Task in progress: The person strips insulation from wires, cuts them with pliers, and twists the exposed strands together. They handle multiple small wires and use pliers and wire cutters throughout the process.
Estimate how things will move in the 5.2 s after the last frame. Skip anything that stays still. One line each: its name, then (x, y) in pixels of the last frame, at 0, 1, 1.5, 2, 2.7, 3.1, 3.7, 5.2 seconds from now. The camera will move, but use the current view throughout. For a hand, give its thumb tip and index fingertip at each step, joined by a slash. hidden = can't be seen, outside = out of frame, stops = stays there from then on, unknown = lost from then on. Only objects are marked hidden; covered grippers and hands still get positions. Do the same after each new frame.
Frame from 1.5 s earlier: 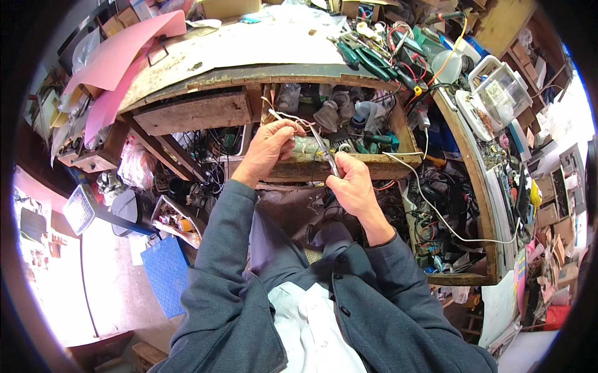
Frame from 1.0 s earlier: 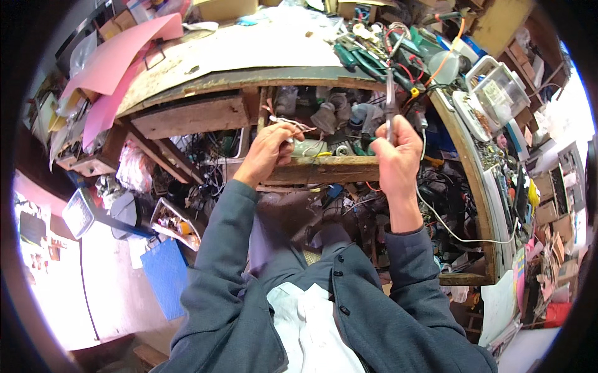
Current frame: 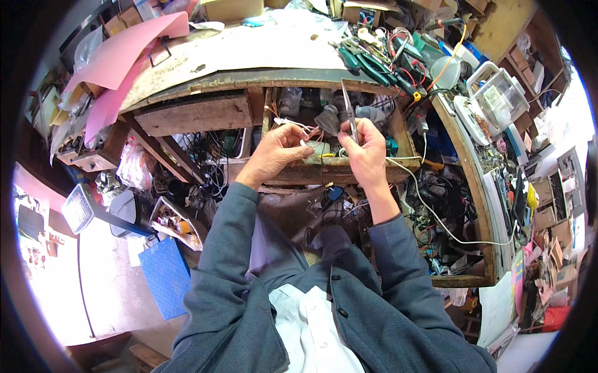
needle-nose pliers: (350, 114) (321, 116) (343, 108) (332, 110) (318, 135) (318, 142) stops
thin pinkish wire with white connector: (297, 128) (301, 129) (303, 129) (295, 123) (290, 123) (298, 127) (300, 122) (336, 211)
thin white wire with connector and metal terminals: (279, 119) (299, 112) (332, 104) (282, 102) (279, 104) (304, 96) (333, 100) (394, 82)
left hand: (311, 149)/(308, 140) (293, 130)/(294, 124) (291, 130)/(294, 123) (279, 120)/(285, 118) (278, 121)/(281, 121) (284, 126)/(285, 125) (291, 115)/(298, 103) (322, 233)/(322, 240)
right hand: (340, 135)/(344, 130) (315, 137)/(332, 141) (333, 127)/(334, 126) (323, 132)/(326, 128) (318, 136)/(330, 135) (310, 111)/(305, 122) (330, 105)/(320, 118) (402, 54)/(400, 62)

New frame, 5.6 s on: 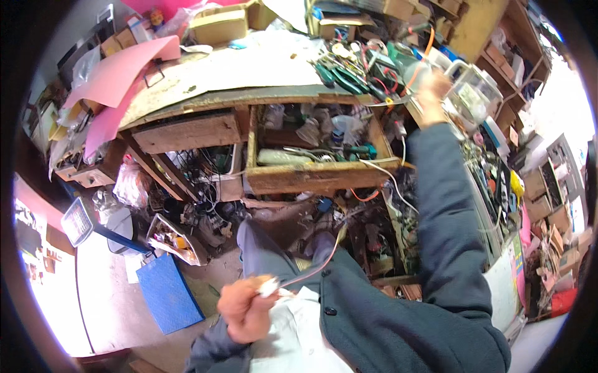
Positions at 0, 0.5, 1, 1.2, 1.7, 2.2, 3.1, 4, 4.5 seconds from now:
thin pinkish wire with white connector: (301, 276) (220, 232) (208, 197) (213, 194) (252, 191) (260, 195) (259, 194) (213, 195) (205, 193)
thin white wire with connector and metal terminals: (420, 73) (340, 73) (290, 65) hidden hidden hidden hidden hidden (264, 60)
left hand: (265, 286)/(268, 286) (180, 209)/(194, 218) (199, 214)/(206, 209) (212, 207)/(220, 202) (260, 198)/(267, 201) (260, 202)/(259, 191) (257, 200)/(256, 189) (92, 180)/(90, 184) (77, 187)/(73, 187)
right hand: (432, 64)/(423, 66) (358, 31)/(352, 37) (301, 59)/(297, 64) (270, 113)/(264, 115) (263, 190)/(261, 187) (266, 191)/(265, 195) (268, 196)/(268, 194) (215, 184)/(217, 181) (217, 189)/(216, 185)

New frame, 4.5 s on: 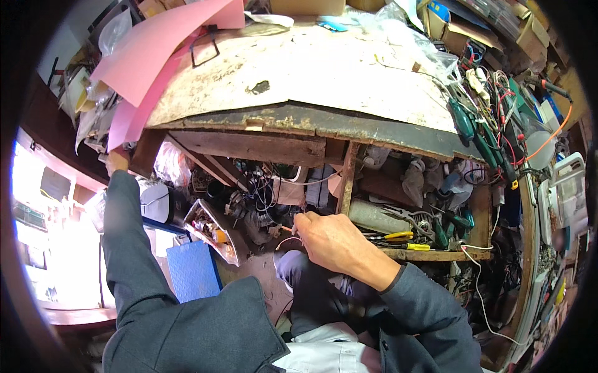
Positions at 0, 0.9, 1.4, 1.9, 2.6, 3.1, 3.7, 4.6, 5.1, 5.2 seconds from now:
thin pinkish wire with white connector: (288, 238) (284, 246) (288, 239) (292, 236) (283, 221) (378, 190) hidden hidden hidden hidden
red-handled cutting shears: hidden hidden (99, 169) (91, 151) (81, 168) (347, 232) (425, 249) (406, 257) (424, 278) (435, 272)
left hand: (117, 154)/(112, 152) (107, 163)/(107, 163) (121, 155)/(116, 158) (103, 152)/(102, 152) (67, 190)/(72, 183) (262, 302)/(271, 287) (384, 311)/(391, 297) (364, 306)/(365, 285) (376, 307)/(377, 289) (382, 312)/(384, 292)
right hand: (306, 237)/(305, 230) (300, 238)/(301, 234) (308, 234)/(312, 229) (308, 232)/(312, 228) (302, 222)/(305, 217) (410, 180)/(406, 176) (409, 264)/(391, 267) (381, 295)/(377, 288) (402, 331)/(393, 287) (410, 317)/(405, 282)

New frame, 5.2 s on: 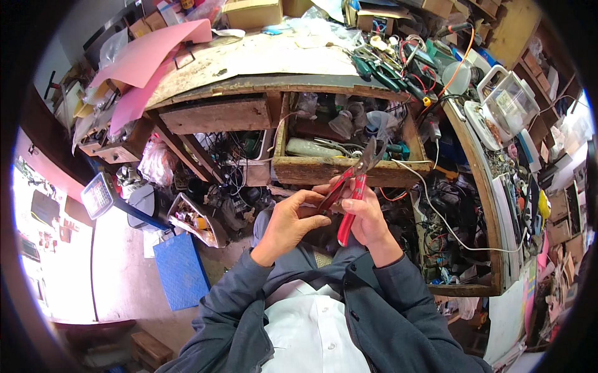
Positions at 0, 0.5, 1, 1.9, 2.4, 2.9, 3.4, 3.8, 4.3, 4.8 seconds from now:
thin pinkish wire with white connector: hidden hidden (364, 215) (321, 124) (327, 168) (328, 176) (335, 171) (327, 179) (323, 184) (321, 182)
red-handled cutting shears: (361, 169) (366, 179) (383, 192) (385, 174) (356, 140) (387, 141) (383, 143) (384, 142) (378, 142) (370, 140)
left hand: (327, 220)/(324, 201) (339, 227)/(344, 207) (340, 215)/(345, 207) (312, 132)/(314, 126) (321, 176)/(324, 170) (333, 183)/(334, 168) (332, 176)/(333, 172) (321, 171)/(322, 166) (319, 167)/(322, 171) (315, 177)/(321, 182)
right hand: (344, 205)/(335, 180) (338, 202)/(352, 189) (367, 234)/(351, 209) (360, 205)/(362, 199) (334, 173)/(346, 154) (341, 173)/(353, 160) (340, 169)/(350, 161) (339, 168)/(350, 158) (334, 170)/(345, 160) (336, 166)/(344, 158)

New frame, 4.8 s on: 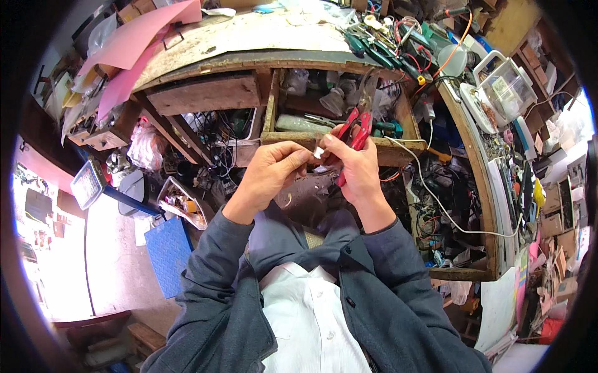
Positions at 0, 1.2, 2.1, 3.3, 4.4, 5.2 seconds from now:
thin pinkish wire with white connector: (311, 157) (220, 179) (231, 165) (253, 131) stops
red-handled cutting shears: (363, 114) (312, 174) (319, 161) (328, 139) stops
left hand: (305, 152)/(311, 157) (276, 146)/(275, 136) (291, 148)/(297, 134) (310, 125)/(311, 120) stops
right hand: (327, 140)/(335, 132) (308, 209)/(312, 189) (322, 198)/(320, 178) (320, 165)/(318, 160) (319, 171)/(323, 171) (318, 165)/(322, 169)

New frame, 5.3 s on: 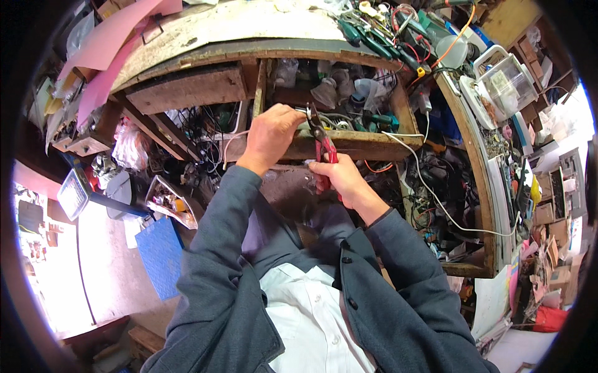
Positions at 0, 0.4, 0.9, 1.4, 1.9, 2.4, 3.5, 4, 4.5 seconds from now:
red-handled cutting shears: (320, 135) (321, 141) (326, 146) (334, 141) (352, 133) (354, 137) (329, 140) (325, 128) (310, 123)
left hand: (300, 122)/(302, 118) (299, 123)/(302, 118) (300, 115)/(299, 111) (299, 112)/(299, 110) (297, 110)/(298, 107) (297, 112)/(296, 109) (297, 110)/(300, 107) (293, 111)/(296, 110) (288, 113)/(292, 112)
right hand: (310, 165)/(316, 171) (307, 165)/(314, 173) (312, 170)/(313, 168) (322, 164)/(314, 156) (347, 151)/(329, 148) (350, 142)/(345, 158) (335, 167)/(346, 143) (336, 156)/(349, 128) (325, 149)/(336, 125)

